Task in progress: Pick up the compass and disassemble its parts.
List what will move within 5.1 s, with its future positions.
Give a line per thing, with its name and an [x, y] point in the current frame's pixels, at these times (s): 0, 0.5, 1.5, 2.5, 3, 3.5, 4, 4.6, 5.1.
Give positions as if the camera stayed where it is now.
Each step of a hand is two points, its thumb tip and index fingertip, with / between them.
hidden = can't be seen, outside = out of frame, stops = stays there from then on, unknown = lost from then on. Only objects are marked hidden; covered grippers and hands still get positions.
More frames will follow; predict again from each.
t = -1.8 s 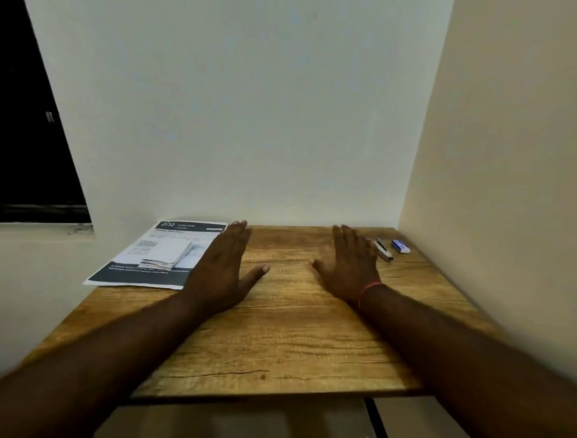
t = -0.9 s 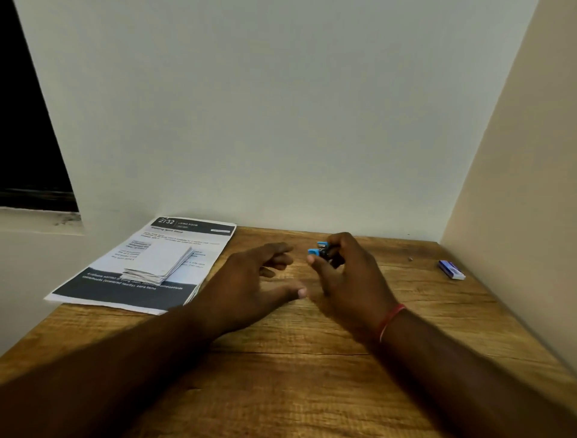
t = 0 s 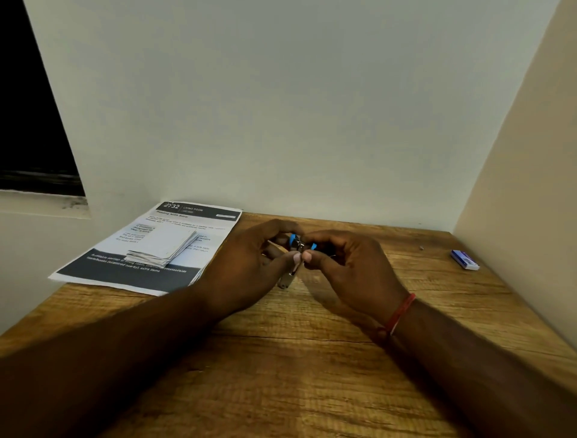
small metal stapler with blue tips: [297, 256] [291, 266] [296, 276] [309, 273] [308, 277] [307, 277] [305, 277] [301, 274] [293, 274]
left hand: [298, 253]/[301, 230] [290, 252]/[283, 232] [305, 257]/[303, 235] [285, 265]/[275, 248] [304, 294]/[312, 252] [304, 289]/[313, 266] [300, 274]/[300, 262] [289, 282]/[293, 255] [286, 282]/[287, 267]
right hand: [307, 253]/[302, 237] [319, 259]/[315, 246] [309, 253]/[305, 248] [333, 245]/[328, 246] [331, 250]/[326, 249] [330, 252]/[324, 251] [327, 253]/[323, 256] [326, 256]/[325, 265] [320, 264]/[321, 267]

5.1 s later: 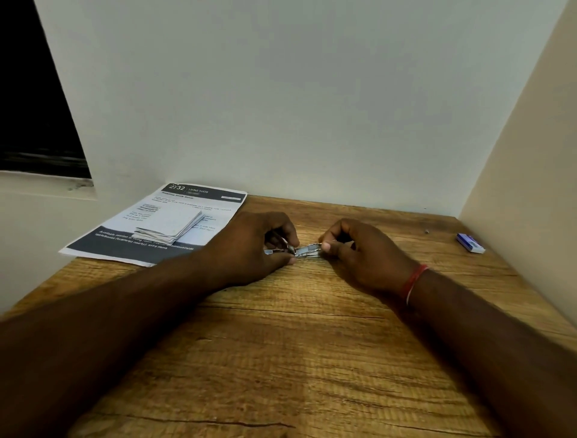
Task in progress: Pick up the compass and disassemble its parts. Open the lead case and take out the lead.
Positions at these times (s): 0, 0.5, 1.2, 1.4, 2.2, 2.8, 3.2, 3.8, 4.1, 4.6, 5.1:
blue staple box sleeve: [470, 243] [470, 243] [470, 243] [470, 243] [470, 243] [470, 243] [427, 230] [342, 204] [298, 240] [294, 261] [281, 280]
white inner tray of staples: hidden hidden hidden hidden hidden hidden hidden hidden hidden [321, 258] [307, 273]
left hand: [292, 260]/[292, 245] [301, 256]/[294, 235] [289, 266]/[293, 242] [289, 261]/[293, 242] [285, 237]/[292, 238] [283, 240]/[289, 244] [276, 218]/[282, 210] [285, 196]/[277, 209] [297, 224]/[280, 237] [300, 250]/[271, 252] [282, 287]/[276, 271]
right hand: [325, 243]/[326, 247] [318, 251]/[325, 246] [318, 264]/[330, 254] [316, 261]/[326, 248] [316, 241]/[319, 243] [319, 243]/[319, 245] [435, 230]/[468, 227] [345, 216]/[350, 206] [304, 251]/[309, 236] [302, 272]/[300, 251] [306, 288]/[296, 250]

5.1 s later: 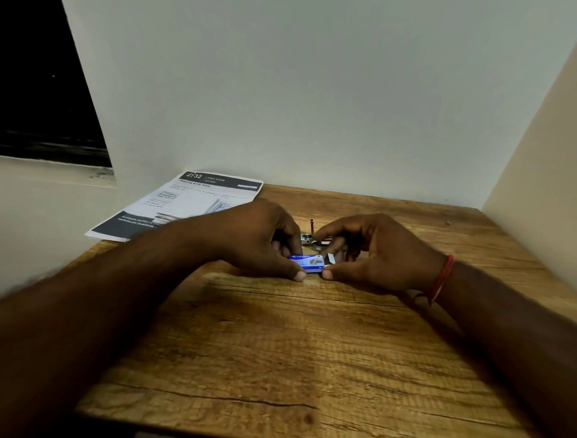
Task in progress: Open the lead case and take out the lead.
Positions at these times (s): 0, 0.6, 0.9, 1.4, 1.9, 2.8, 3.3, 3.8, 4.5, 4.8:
blue staple box sleeve: [307, 263] [293, 268] stops
white inner tray of staples: [329, 259] [326, 271] [327, 275] [327, 275] [326, 276] [330, 275] stops
silver strip of staples: hidden hidden hidden hidden hidden [326, 245] [332, 214] [335, 217] [334, 214] [346, 198]
silver strip of staples: hidden hidden hidden hidden hidden hidden hidden hidden [328, 215] [330, 257]
left hand: [303, 274]/[296, 258] [299, 281]/[293, 256] [315, 280]/[312, 259] [314, 279]/[311, 263] [314, 278]/[311, 261] [315, 279]/[314, 262] [326, 217]/[331, 209] [327, 228]/[330, 202] [322, 223]/[329, 204] [326, 263]/[328, 248]
right hand: [327, 275]/[317, 236] [339, 286]/[325, 255] [332, 266]/[325, 258] [338, 266]/[325, 265] [335, 269]/[322, 263] [337, 246]/[331, 243] [342, 217]/[339, 211] [335, 224]/[332, 208] [342, 216]/[339, 208] [351, 205]/[352, 198]

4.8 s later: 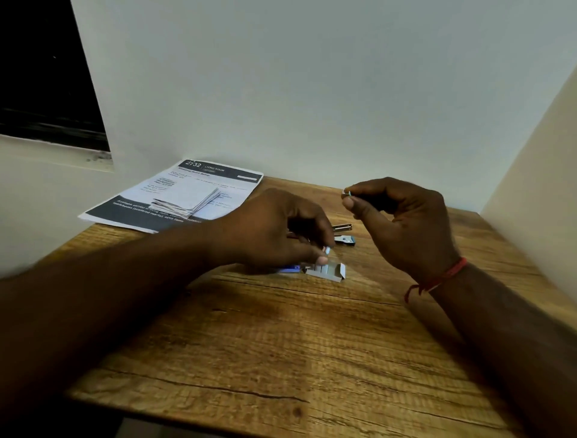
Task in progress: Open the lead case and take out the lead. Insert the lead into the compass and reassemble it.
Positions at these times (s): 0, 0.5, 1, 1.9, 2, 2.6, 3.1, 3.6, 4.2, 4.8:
small metal stapler with blue tips: [340, 236] [340, 236] [340, 236] [340, 236] [340, 236] [340, 236] [340, 236] [340, 236] [340, 236] [305, 235]
silver strip of staples: [346, 193] [341, 202] [338, 205] [337, 206] [337, 207] [335, 210] [336, 208] [328, 207] [329, 212] [317, 230]
silver strip of staples: [326, 251] [332, 266] hidden hidden hidden hidden hidden hidden hidden hidden
left hand: [322, 257]/[325, 242] [331, 272]/[335, 262] [336, 268]/[336, 263] [340, 272]/[336, 259] [338, 275]/[335, 256] [332, 268]/[342, 262] [330, 228]/[322, 207] [325, 212]/[325, 204] [314, 221]/[310, 195] [294, 238]/[307, 213]
right hand: [350, 201]/[351, 193] [346, 209]/[346, 201] [344, 212]/[343, 204] [344, 213]/[343, 206] [343, 214]/[342, 205] [342, 214]/[339, 207] [346, 210]/[339, 198] [338, 217]/[335, 202] [340, 213]/[335, 202] [330, 224]/[319, 221]

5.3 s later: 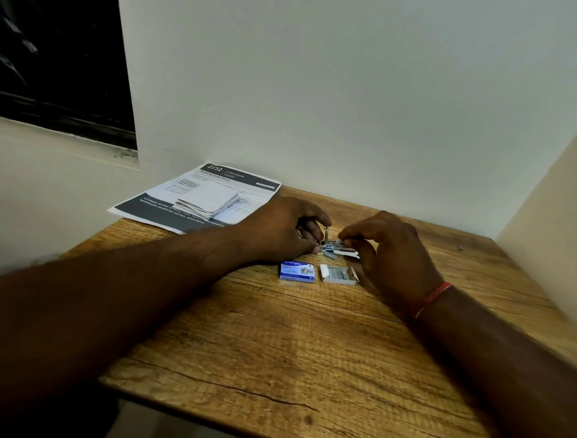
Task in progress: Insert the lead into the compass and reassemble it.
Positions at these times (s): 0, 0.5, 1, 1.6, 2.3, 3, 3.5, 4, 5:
left hand: [316, 250]/[329, 222] [314, 248]/[327, 222] [322, 244]/[321, 222] [323, 240]/[323, 228] [328, 237]/[329, 231] [326, 242]/[335, 237] [322, 244]/[321, 241] [316, 244]/[319, 243] [302, 270]/[302, 255]
right hand: [353, 240]/[341, 235] [352, 243]/[336, 238] [353, 245]/[350, 230] [340, 246]/[331, 241] [356, 247]/[349, 245] [354, 248]/[344, 241] [360, 239]/[356, 232] [336, 251]/[327, 244] [350, 259]/[346, 253]

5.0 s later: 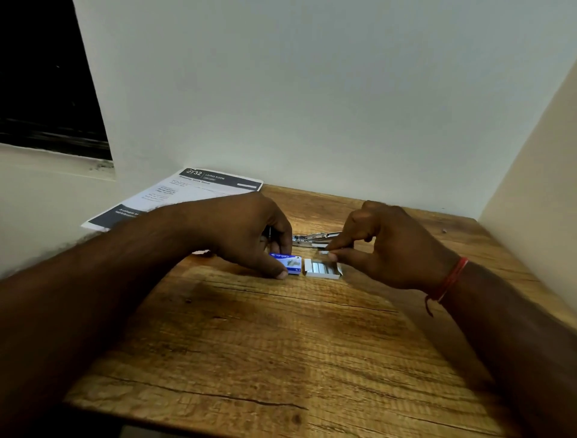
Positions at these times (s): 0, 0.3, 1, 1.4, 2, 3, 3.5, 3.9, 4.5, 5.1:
blue staple box sleeve: [286, 264] [291, 265] [293, 263] [290, 262] [293, 262] [296, 262] [302, 261] [305, 262] [306, 263] [417, 219]
left hand: [285, 271]/[285, 255] [290, 272]/[289, 257] [293, 269]/[292, 253] [290, 265]/[292, 253] [293, 265]/[293, 252] [295, 267]/[296, 251] [301, 267]/[301, 253] [302, 268]/[305, 251] [305, 271]/[307, 250] [304, 222]/[298, 206]
right hand: [333, 255]/[328, 249] [325, 260]/[320, 254] [338, 272]/[329, 252] [336, 266]/[330, 248] [333, 270]/[328, 249] [324, 270]/[321, 255] [318, 269]/[317, 258] [327, 259]/[317, 245] [325, 271]/[315, 251] [422, 226]/[426, 222]

